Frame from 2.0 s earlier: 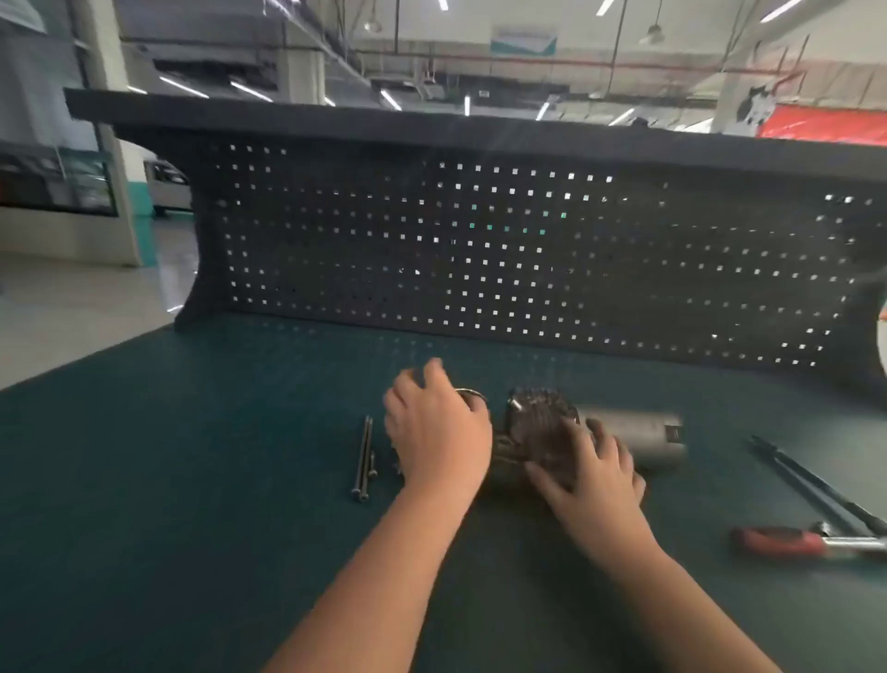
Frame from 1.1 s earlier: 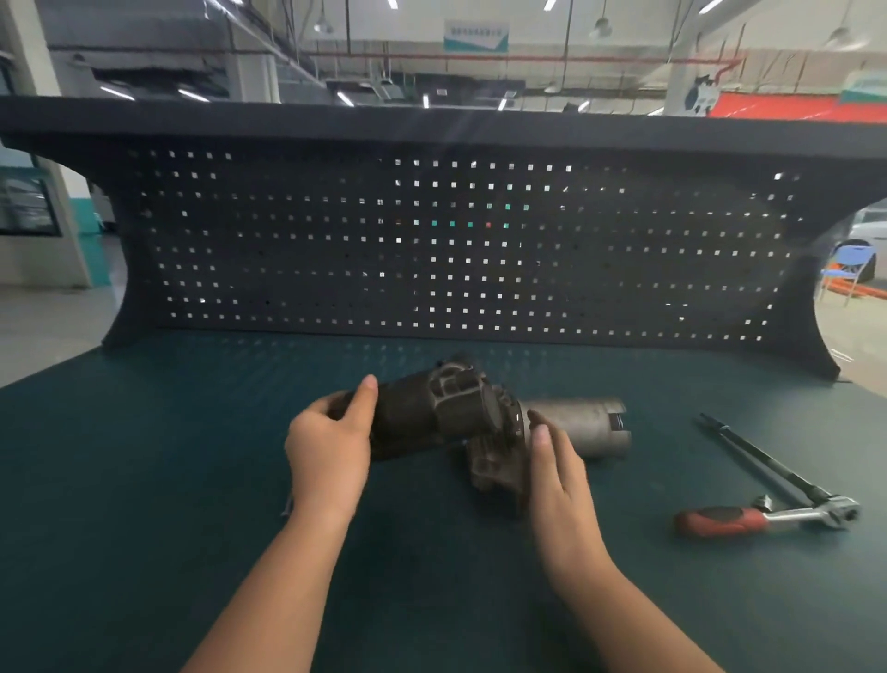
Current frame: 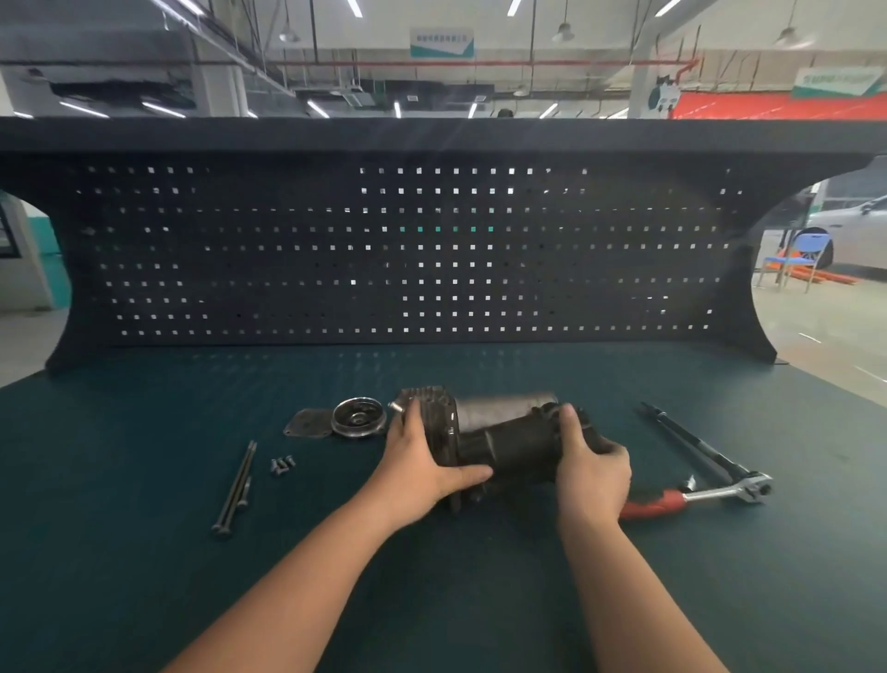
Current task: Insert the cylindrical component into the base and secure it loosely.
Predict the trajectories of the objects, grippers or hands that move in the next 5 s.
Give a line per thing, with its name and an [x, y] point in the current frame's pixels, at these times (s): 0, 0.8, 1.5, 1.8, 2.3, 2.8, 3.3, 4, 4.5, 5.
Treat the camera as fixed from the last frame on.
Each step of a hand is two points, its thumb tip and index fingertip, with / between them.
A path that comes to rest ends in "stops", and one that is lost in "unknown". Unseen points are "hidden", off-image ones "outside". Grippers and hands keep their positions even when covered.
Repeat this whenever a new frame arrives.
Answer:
black plastic cylindrical canister: [524, 447] [515, 474] [505, 494] [495, 490] [434, 486] [424, 495] [433, 489] [437, 446] [474, 432] [441, 437]
silver motor cylinder with cast metal base: [464, 419] [457, 437] [429, 478] [421, 475] [384, 447] [375, 440] [373, 425] [377, 426] [385, 425] [385, 425]
left hand: [492, 469]/[428, 395] [437, 390]/[419, 400] [405, 426]/[361, 434] [388, 418]/[359, 451] [311, 441]/[321, 467] [391, 464]/[382, 395] [399, 433]/[367, 420] [404, 426]/[361, 409] [388, 430]/[363, 411] [371, 426]/[362, 409]
right hand: [572, 406]/[581, 435] [563, 423]/[560, 446] [474, 425]/[497, 460] [471, 413]/[507, 454] [386, 365]/[432, 377] [371, 369]/[417, 376] [339, 372]/[392, 356] [392, 400]/[491, 328] [462, 448]/[468, 391] [400, 448]/[467, 418]

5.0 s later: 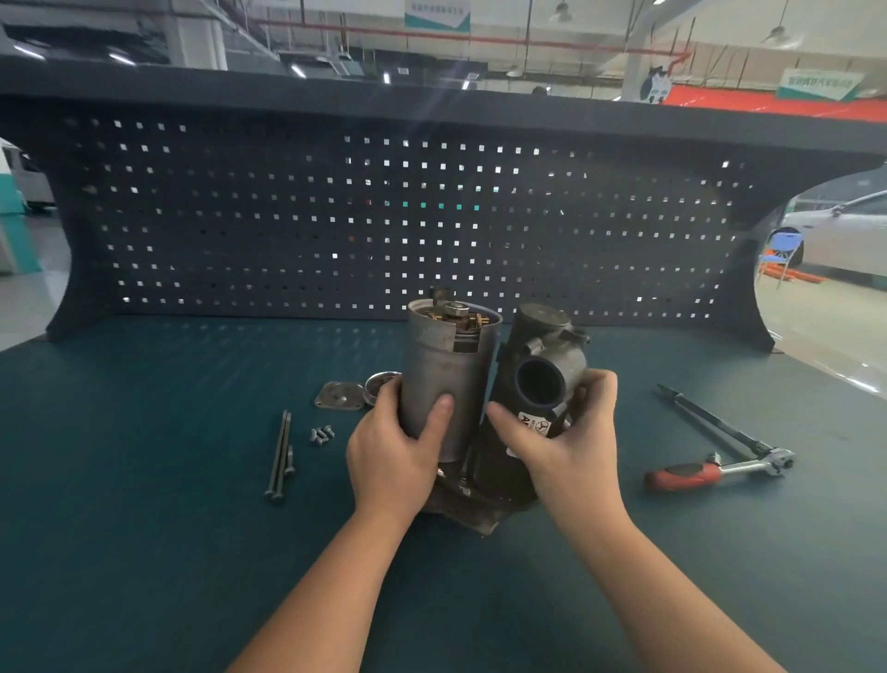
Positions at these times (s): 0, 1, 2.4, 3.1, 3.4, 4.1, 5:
black plastic cylindrical canister: [527, 405] [513, 408] [463, 416] [443, 417] [430, 414] [412, 401] [411, 402]
silver motor cylinder with cast metal base: [449, 395] [439, 392] [393, 454] stops
red-handled ratchet wrench with extension: [726, 470] [726, 470] [731, 460] [670, 411] [597, 465] [612, 441] [612, 441]
left hand: [449, 395]/[420, 379] [421, 389]/[434, 390] [514, 332]/[526, 311] [494, 339]/[511, 322] [478, 345]/[497, 281] [334, 216]/[335, 203] [314, 457]/[291, 448]
right hand: [486, 415]/[552, 388] [464, 448]/[511, 394] [722, 437]/[751, 464] [692, 363]/[689, 372] [602, 426]/[615, 434] [414, 308]/[394, 319] [425, 283]/[399, 305]

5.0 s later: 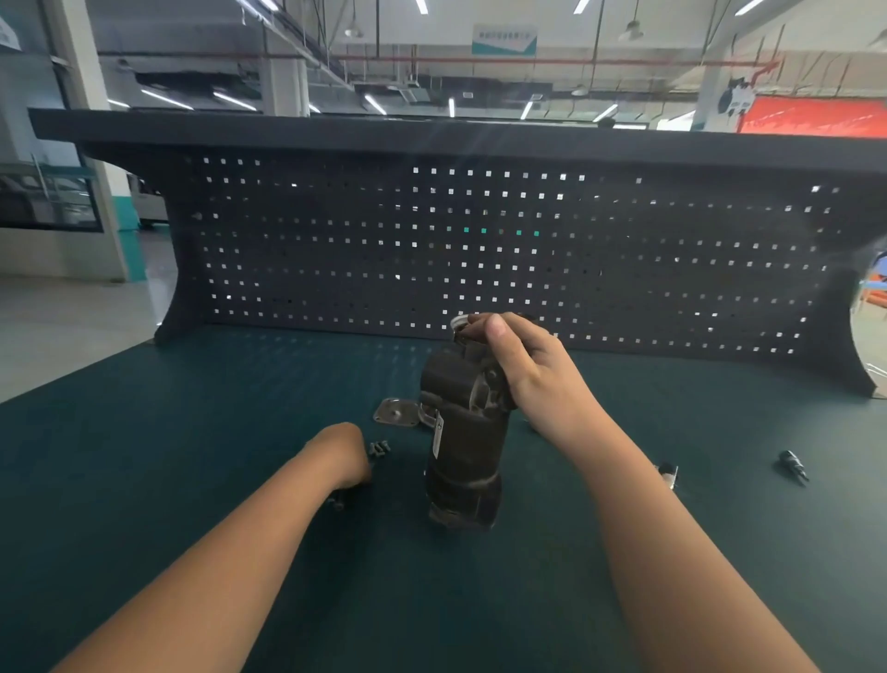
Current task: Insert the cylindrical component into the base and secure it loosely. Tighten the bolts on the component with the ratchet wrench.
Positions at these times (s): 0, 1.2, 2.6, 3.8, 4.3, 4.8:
black plastic cylindrical canister: [467, 430] [466, 396] [465, 459] [473, 460] [473, 451] [477, 453]
red-handled ratchet wrench with extension: [668, 477] [668, 477] [663, 419] [680, 220] [597, 239] [588, 215]
left hand: [370, 471]/[350, 460] [495, 453]/[518, 460] [529, 357]/[544, 346] [568, 319]/[527, 348] [544, 341]/[517, 337] [548, 345]/[518, 347]
right hand: [486, 318]/[460, 336] [477, 316]/[458, 334] [661, 421]/[669, 428] [611, 233]/[591, 166] [590, 238]/[557, 186] [613, 233]/[582, 172]

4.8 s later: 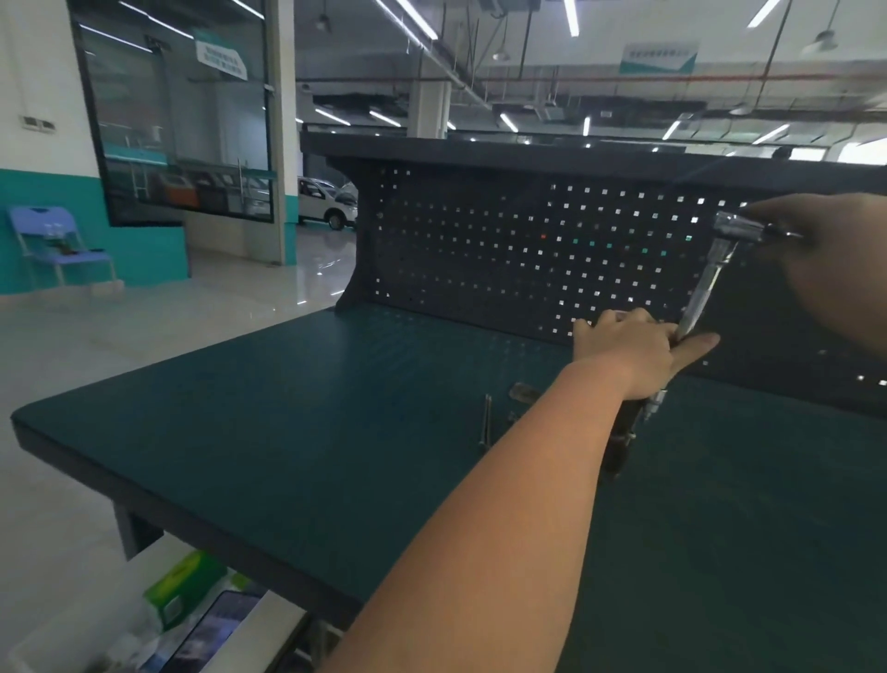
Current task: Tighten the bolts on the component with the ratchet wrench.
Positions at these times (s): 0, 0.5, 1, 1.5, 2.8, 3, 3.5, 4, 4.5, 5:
black plastic cylindrical canister: [624, 423] [606, 417] [602, 419] [598, 418] [600, 420] [601, 421] [602, 419] [603, 419] [603, 426] [607, 438]
red-handled ratchet wrench with extension: [776, 233] [820, 257] [854, 257] [849, 263] [866, 262] [869, 264] [869, 259] outside outside outside
left hand: [711, 339]/[673, 344] [703, 322]/[662, 328] [702, 324]/[664, 333] [699, 325]/[662, 334] [705, 345]/[663, 359] [707, 346]/[665, 357] [711, 354]/[671, 352] [716, 364]/[666, 356] [696, 331]/[653, 371] [704, 333]/[664, 360]
right hand: [788, 254]/[767, 200] [761, 258]/[726, 218] [769, 245]/[732, 202] [777, 253]/[739, 207] [828, 268]/[773, 216] [822, 268]/[769, 214] [823, 269]/[772, 228] [827, 273]/[773, 228] [789, 260]/[778, 261] [759, 292]/[748, 278]

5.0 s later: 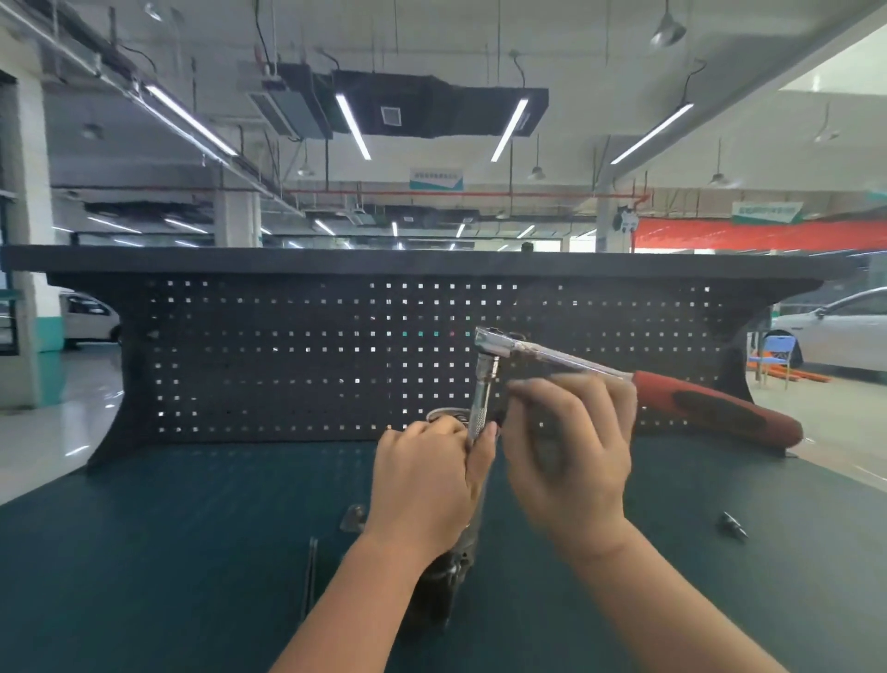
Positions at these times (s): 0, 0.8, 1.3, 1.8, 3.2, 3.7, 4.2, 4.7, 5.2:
black plastic cylindrical canister: [432, 580] [419, 550] [414, 549] [413, 551] [413, 549] [416, 549] [410, 553] [419, 555] [422, 553]
red-handled ratchet wrench with extension: [624, 379] [607, 370] [549, 346] [574, 335] [569, 345] [443, 337] [569, 344] [425, 336] [395, 337]
left hand: [494, 428]/[474, 456] [487, 421]/[470, 446] [479, 417]/[443, 465] [482, 416]/[440, 462] [468, 405]/[471, 470] [450, 423]/[436, 464] [459, 401]/[434, 456] [446, 432]/[442, 466] [420, 430]/[434, 461]
right hand: [523, 384]/[510, 371] [526, 316]/[507, 342] [485, 306]/[485, 331] [500, 314]/[521, 333] [495, 317]/[508, 341] [420, 334]/[453, 352] [484, 307]/[489, 327] [424, 343]/[423, 331] [406, 343]/[398, 329]

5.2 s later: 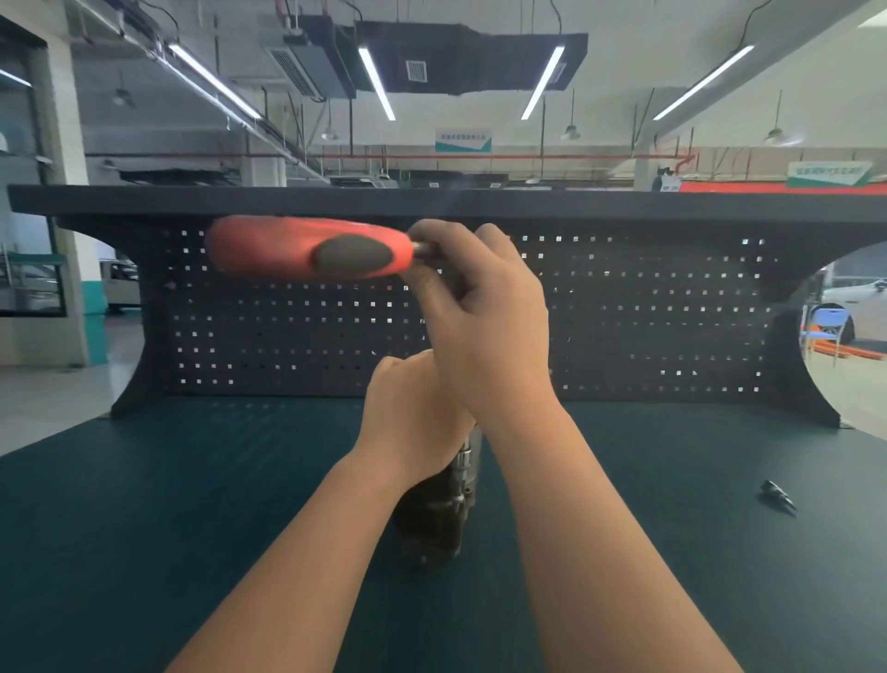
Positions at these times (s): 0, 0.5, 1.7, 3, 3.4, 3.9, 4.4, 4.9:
black plastic cylindrical canister: [427, 502] [420, 495] [416, 495] [421, 500] [417, 493] [413, 493] [411, 493] [420, 502]
red-handled ratchet wrench with extension: [395, 251] [562, 254] [526, 261] [428, 248] [432, 254] [607, 256] [591, 278] [615, 277]
left hand: [428, 371]/[442, 403] [465, 360]/[452, 403] [466, 368]/[448, 408] [448, 375]/[454, 414] [446, 372]/[441, 406] [504, 366]/[479, 387] [478, 355]/[467, 383] [474, 357]/[471, 408]
right hand: [407, 258]/[398, 242] [488, 233]/[480, 238] [468, 239]/[448, 237] [434, 251]/[430, 252] [441, 256]/[428, 241] [521, 236]/[522, 248] [527, 255]/[526, 244] [531, 221]/[507, 226]

